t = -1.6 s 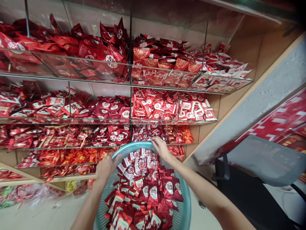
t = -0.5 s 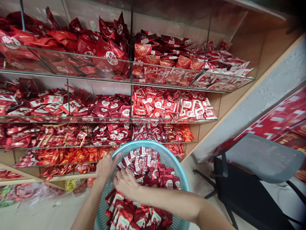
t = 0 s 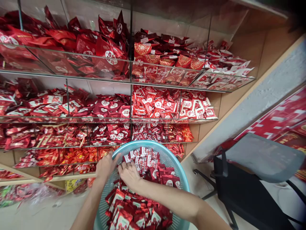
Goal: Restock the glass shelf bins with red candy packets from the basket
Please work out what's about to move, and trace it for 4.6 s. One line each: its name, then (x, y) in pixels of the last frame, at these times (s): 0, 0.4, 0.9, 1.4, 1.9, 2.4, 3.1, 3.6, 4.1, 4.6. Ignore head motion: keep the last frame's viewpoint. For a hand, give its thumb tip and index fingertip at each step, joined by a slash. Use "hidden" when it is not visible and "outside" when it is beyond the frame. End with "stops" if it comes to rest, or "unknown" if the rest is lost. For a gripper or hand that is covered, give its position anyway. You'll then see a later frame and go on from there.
small red and white candy packet: hidden hidden hidden (142, 133) (141, 137) (143, 141) (150, 144) (136, 150) (136, 152) hidden
right hand: (123, 174)/(121, 169) (132, 155)/(134, 152) (144, 135)/(141, 133) (142, 134)/(140, 134) (146, 135)/(147, 136) (148, 136)/(149, 139) (150, 146)/(151, 145) (140, 152)/(136, 149) (136, 157)/(136, 152) (137, 153)/(136, 155)

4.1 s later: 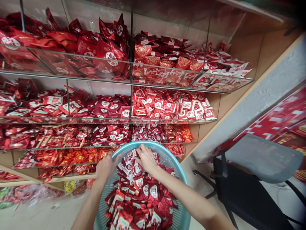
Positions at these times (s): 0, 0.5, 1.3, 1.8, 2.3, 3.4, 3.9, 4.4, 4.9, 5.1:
right hand: (136, 158)/(136, 153) (137, 153)/(136, 155) (132, 146)/(131, 147) (123, 160)/(126, 154) (132, 158)/(134, 146) (139, 139)/(142, 136) (143, 137)/(143, 135) (145, 138)/(144, 136) (150, 134)/(151, 136) (149, 138)/(149, 139)

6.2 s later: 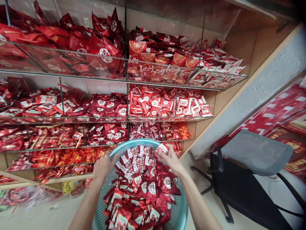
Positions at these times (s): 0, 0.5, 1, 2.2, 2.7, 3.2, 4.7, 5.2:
small red and white candy packet: (162, 149) (149, 151) (143, 152) hidden hidden hidden hidden hidden
right hand: (159, 151)/(163, 147) (152, 153)/(151, 150) (140, 157)/(144, 152) (146, 160)/(148, 151) (157, 134)/(158, 133) (157, 133)/(157, 133) (143, 152)/(138, 147) (147, 153)/(142, 150)

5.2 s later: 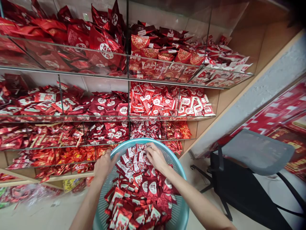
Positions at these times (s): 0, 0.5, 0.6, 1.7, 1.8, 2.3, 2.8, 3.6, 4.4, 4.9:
right hand: (148, 152)/(143, 150) (144, 150)/(145, 145) (144, 151)/(145, 145) (140, 151)/(138, 148) (139, 154)/(136, 149) (139, 148)/(137, 148) (140, 143)/(140, 145) (146, 145)/(144, 145) (158, 130)/(156, 131) (157, 131)/(156, 133)

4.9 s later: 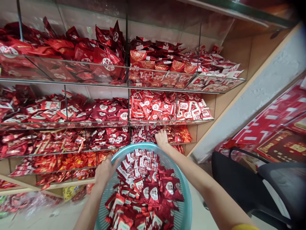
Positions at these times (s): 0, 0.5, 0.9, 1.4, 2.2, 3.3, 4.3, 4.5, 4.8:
small red and white candy packet: hidden (157, 139) (147, 154) (145, 159) (142, 160) hidden hidden hidden hidden
right hand: (158, 136)/(156, 137) (160, 136)/(156, 133) (154, 152)/(151, 148) (145, 163)/(147, 157) (141, 163)/(143, 164) (151, 148)/(152, 151) (149, 142)/(151, 140) (151, 138)/(154, 135) (152, 141)/(154, 136)

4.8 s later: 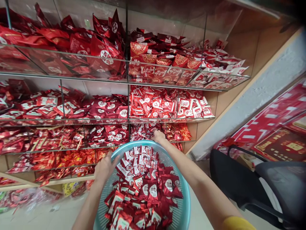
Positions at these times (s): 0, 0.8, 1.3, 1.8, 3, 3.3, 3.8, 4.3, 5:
small red and white candy packet: hidden hidden (151, 137) (149, 135) (135, 165) (135, 162) (133, 166) hidden hidden
right hand: (152, 139)/(153, 134) (151, 137)/(153, 138) (150, 136)/(152, 139) (153, 132)/(154, 134) (138, 165)/(138, 165) (138, 161)/(138, 162) (136, 162)/(133, 165) unknown

